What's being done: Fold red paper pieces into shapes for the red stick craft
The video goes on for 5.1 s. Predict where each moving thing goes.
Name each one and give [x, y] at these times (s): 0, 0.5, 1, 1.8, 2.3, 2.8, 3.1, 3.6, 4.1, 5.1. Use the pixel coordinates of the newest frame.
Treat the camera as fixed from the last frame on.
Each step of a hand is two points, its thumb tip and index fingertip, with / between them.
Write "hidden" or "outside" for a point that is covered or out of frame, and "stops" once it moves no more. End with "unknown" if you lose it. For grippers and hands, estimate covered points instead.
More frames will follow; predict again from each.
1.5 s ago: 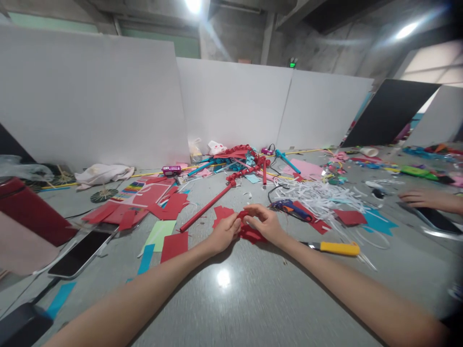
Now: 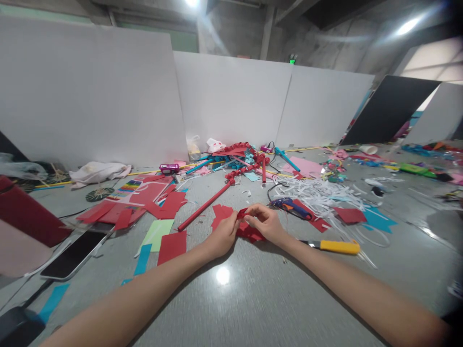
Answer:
left hand: [241, 220]/[244, 221] [243, 219]/[244, 224] [242, 220]/[245, 225] [236, 210]/[239, 217] [227, 204]/[229, 209] [227, 204]/[228, 213] [231, 205]/[233, 213] [238, 213]/[237, 227] stops
right hand: [247, 218]/[247, 216] [247, 214]/[248, 214] [247, 215]/[245, 214] [255, 202]/[255, 205] [249, 210]/[248, 210] [248, 211]/[247, 211] [247, 210]/[247, 212] [247, 215]/[248, 220] [244, 216]/[246, 223] [244, 217]/[246, 227]

